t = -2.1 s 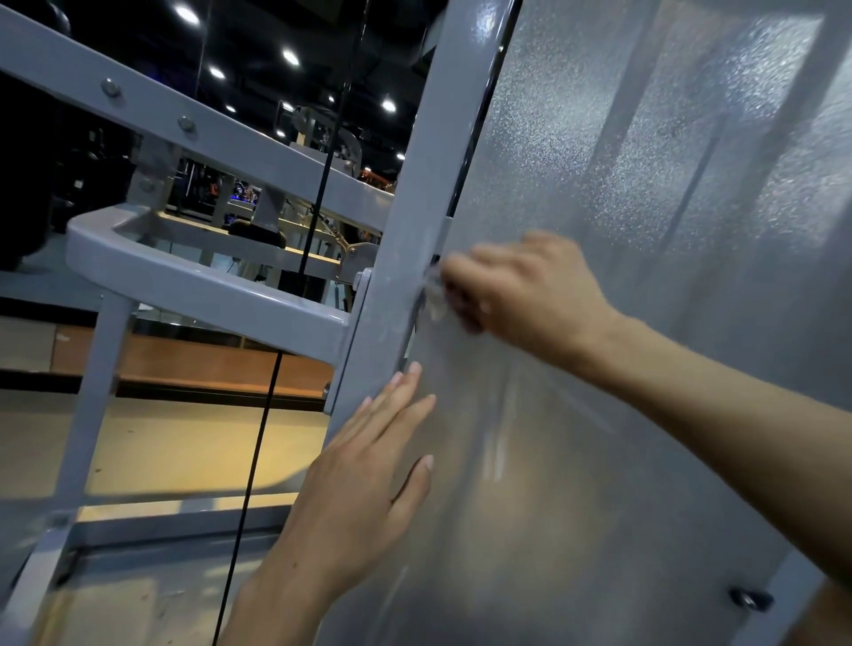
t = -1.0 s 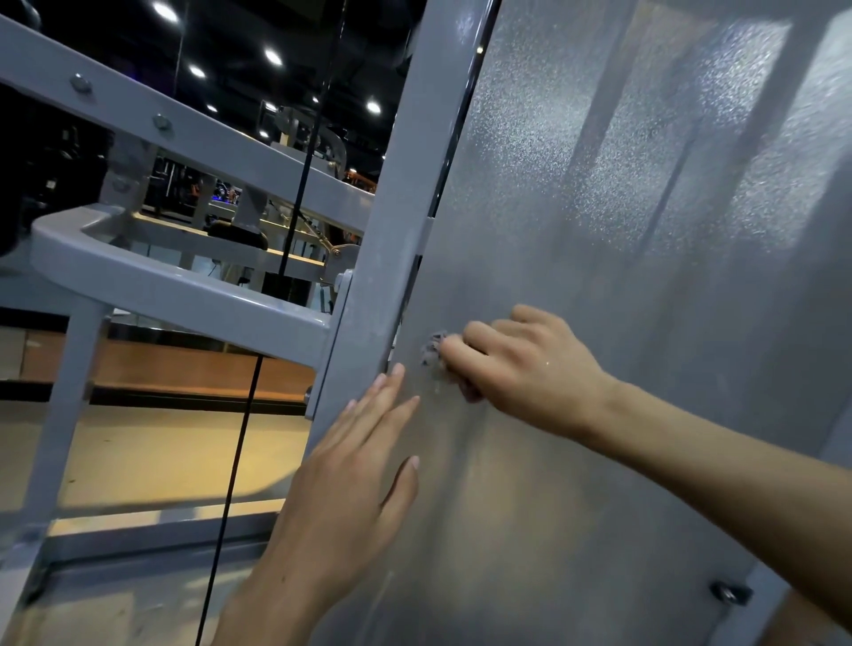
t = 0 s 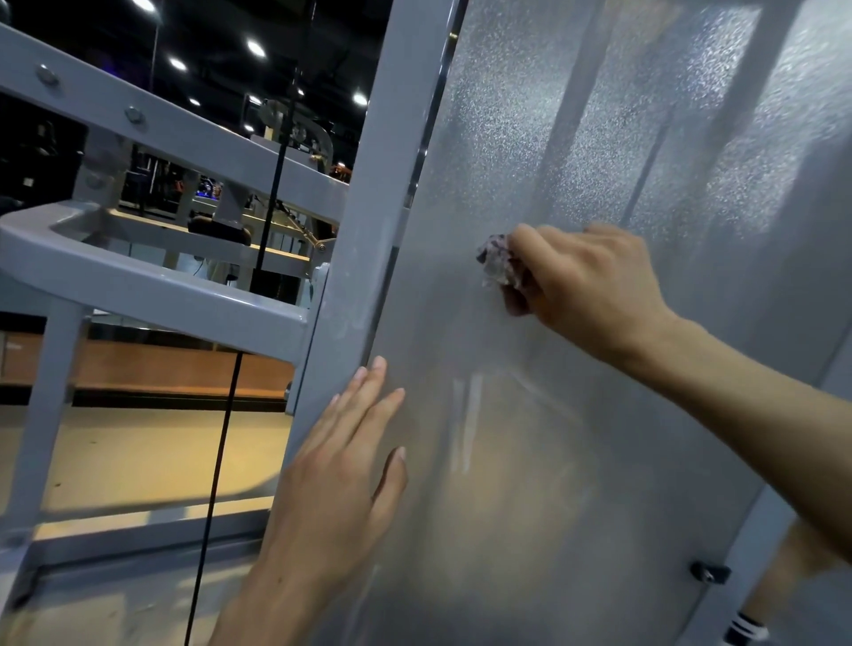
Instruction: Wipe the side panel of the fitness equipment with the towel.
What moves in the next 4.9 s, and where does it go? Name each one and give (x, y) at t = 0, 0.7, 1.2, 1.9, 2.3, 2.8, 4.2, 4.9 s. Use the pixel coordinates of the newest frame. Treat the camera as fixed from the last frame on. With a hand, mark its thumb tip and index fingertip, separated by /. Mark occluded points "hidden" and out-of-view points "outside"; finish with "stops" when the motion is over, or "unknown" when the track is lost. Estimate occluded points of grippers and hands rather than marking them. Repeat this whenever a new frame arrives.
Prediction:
small purple towel: (501, 264) (503, 310) (536, 301) (553, 303) (541, 299) (484, 355) (457, 332) (519, 336)
left hand: (401, 446)/(402, 387) (404, 446)/(404, 385) (406, 455)/(405, 388) (412, 462)/(409, 392) (414, 459)/(409, 390) (413, 455)/(405, 388) (408, 456)/(405, 395) (407, 462)/(406, 391)
right hand: (523, 265)/(532, 266) (527, 301)/(534, 310) (548, 306)/(569, 304) (573, 305)/(584, 308) (559, 300)/(573, 301) (514, 342)/(513, 354) (493, 312)/(485, 327) (539, 323)/(549, 336)

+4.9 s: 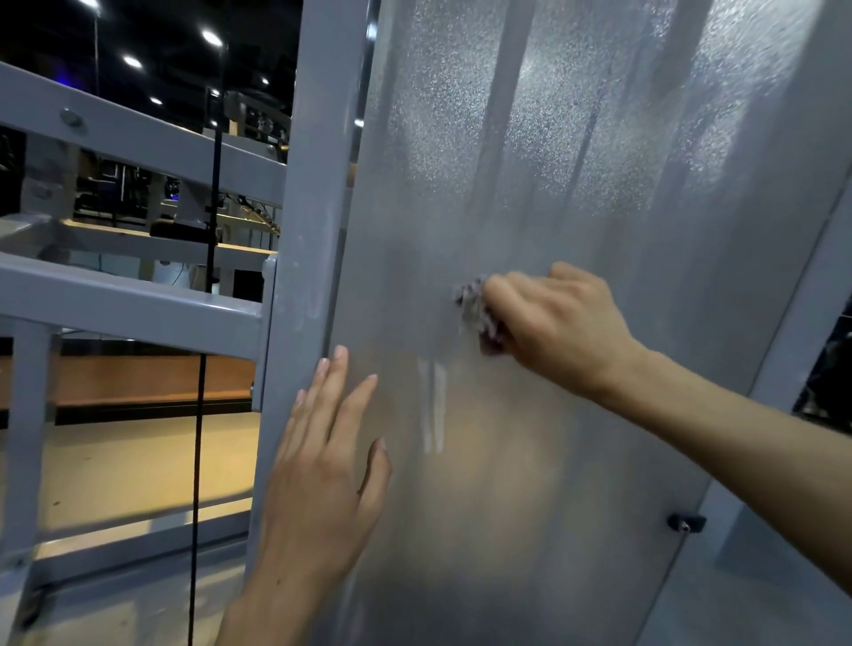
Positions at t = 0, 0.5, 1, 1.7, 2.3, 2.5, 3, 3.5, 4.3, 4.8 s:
small purple towel: (477, 310) (504, 339) (537, 285) (556, 303) (545, 377) (593, 296) (606, 299) (593, 361) (645, 319) (645, 358)
left hand: (378, 446)/(370, 376) (388, 447)/(378, 377) (387, 449)/(379, 380) (495, 497)/(497, 425) (508, 518)/(505, 440) (508, 517)/(507, 439) stops
right hand: (497, 295)/(505, 308) (527, 316)/(534, 335) (539, 289)/(565, 285) (558, 303)/(582, 302) (563, 362)/(573, 377) (600, 300)/(620, 299) (606, 305)/(636, 299) (604, 362)/(619, 367) (649, 327)/(677, 321) (644, 363)/(674, 364)

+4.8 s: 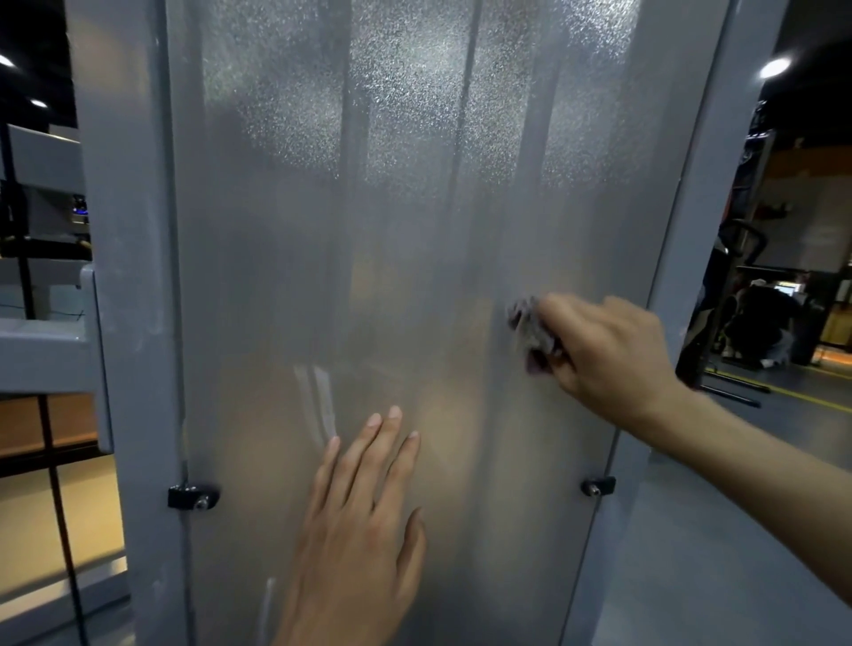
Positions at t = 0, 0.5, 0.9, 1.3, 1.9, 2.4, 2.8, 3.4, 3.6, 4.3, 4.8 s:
small purple towel: (530, 332) (527, 383) (556, 362) (586, 331) (584, 400) (609, 401) (631, 351) (611, 414) (639, 373) (600, 442) (615, 446)
left hand: (413, 512)/(409, 434) (413, 512)/(411, 435) (417, 516)/(411, 437) (419, 517)/(414, 436) (418, 515)/(414, 437) (420, 516)/(414, 437) (421, 514)/(415, 437) (419, 517)/(415, 439) (419, 518)/(414, 439) (437, 568)/(433, 487) (459, 602)/(460, 522)
right hand: (531, 337)/(555, 334) (537, 382)/(551, 383) (568, 371)/(579, 365) (597, 345)/(608, 337) (596, 410)/(608, 398) (627, 411)/(632, 398) (643, 367)/(638, 341) (627, 418)/(618, 394) (658, 392)/(641, 352) (611, 434)/(608, 419) (632, 443)/(641, 435)

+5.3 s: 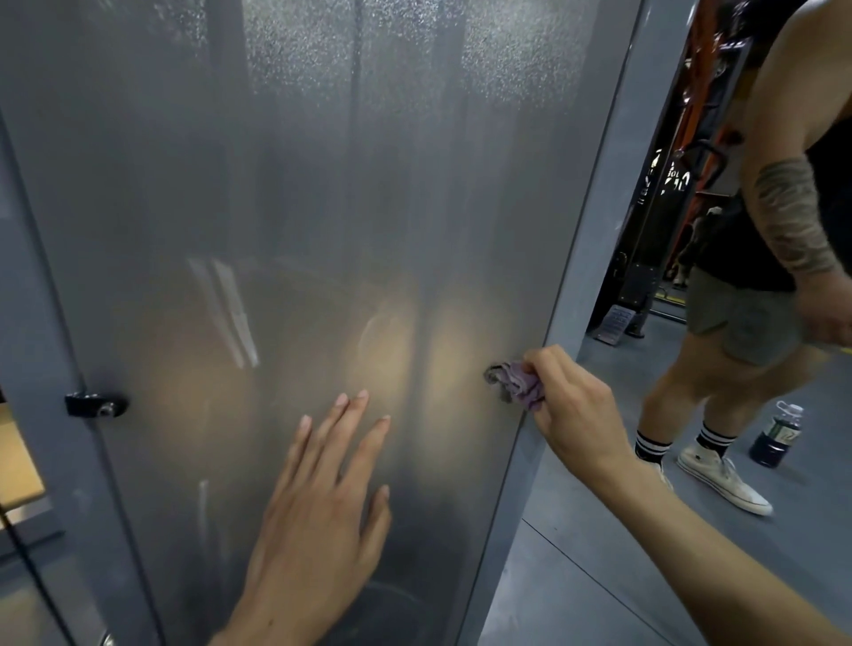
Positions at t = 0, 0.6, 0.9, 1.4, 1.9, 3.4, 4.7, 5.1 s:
small purple towel: (515, 382) (502, 387) (565, 357) (496, 434) (513, 407) (499, 273) (406, 299) (373, 333)
left hand: (380, 489)/(382, 422) (383, 490)/(383, 422) (377, 492)/(377, 425) (374, 492)/(374, 424) (360, 491)/(359, 423) (338, 496)/(343, 427) (335, 499)/(343, 431) (336, 505)/(342, 434)
right hand: (536, 395)/(531, 378) (529, 395)/(516, 383) (581, 373)/(579, 346) (516, 437)/(510, 428) (499, 411)/(515, 409) (521, 266)/(507, 249) (424, 290)/(410, 275) (390, 317)/(389, 321)

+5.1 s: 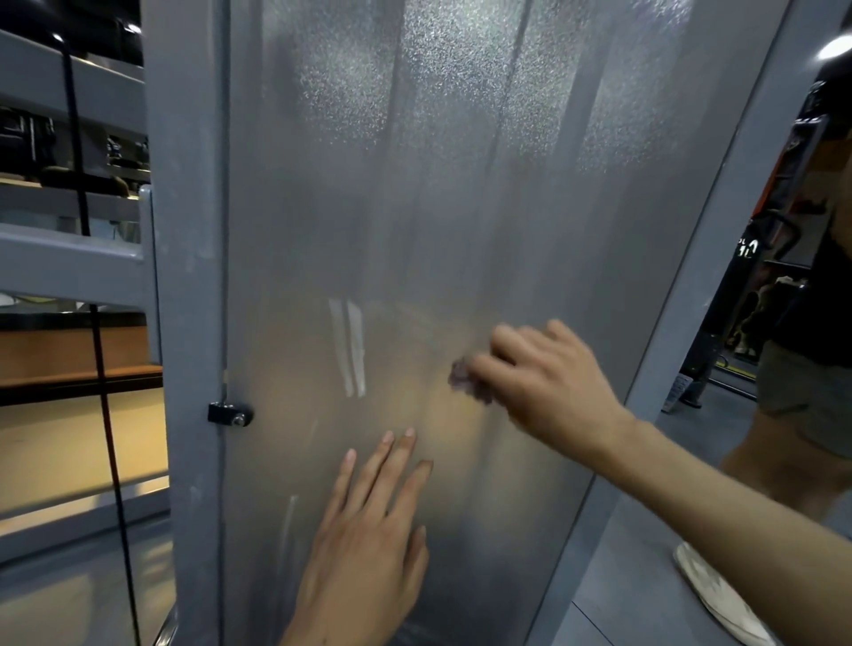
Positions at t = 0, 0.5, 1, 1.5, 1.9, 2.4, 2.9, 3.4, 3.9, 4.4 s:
small purple towel: (469, 380) (466, 338) (453, 298) (426, 318) (414, 303) (391, 327) (367, 354) (330, 365) (328, 312) (313, 257)
left hand: (416, 539)/(424, 470) (415, 540)/(423, 469) (411, 547)/(423, 470) (409, 545)/(422, 465) (399, 541)/(412, 459) (396, 538)/(408, 462) (397, 547)/(408, 463) (399, 542)/(409, 460) (392, 542)/(404, 465) (383, 538)/(394, 463)
right hand: (486, 367)/(484, 370) (479, 324)/(479, 325) (470, 289)/(467, 279) (441, 316)/(435, 307) (431, 293)/(424, 282) (399, 319)/(397, 311) (374, 332)/(378, 336) (341, 323)/(342, 344) (345, 292)/(344, 296) (336, 249)/(333, 241)

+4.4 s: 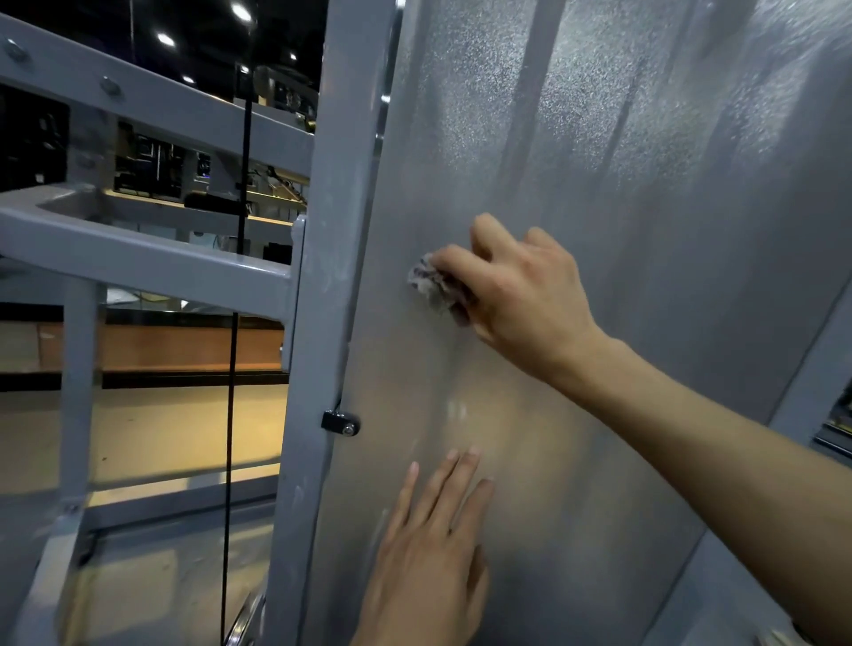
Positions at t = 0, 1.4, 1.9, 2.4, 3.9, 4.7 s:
small purple towel: (437, 285) (372, 320) (344, 433) hidden hidden (409, 518)
left hand: (476, 567)/(489, 492) (468, 593)/(481, 507) (453, 580)/(452, 541) unknown
right hand: (460, 278)/(456, 271) (390, 308)/(392, 307) (370, 412)/(367, 426) unknown

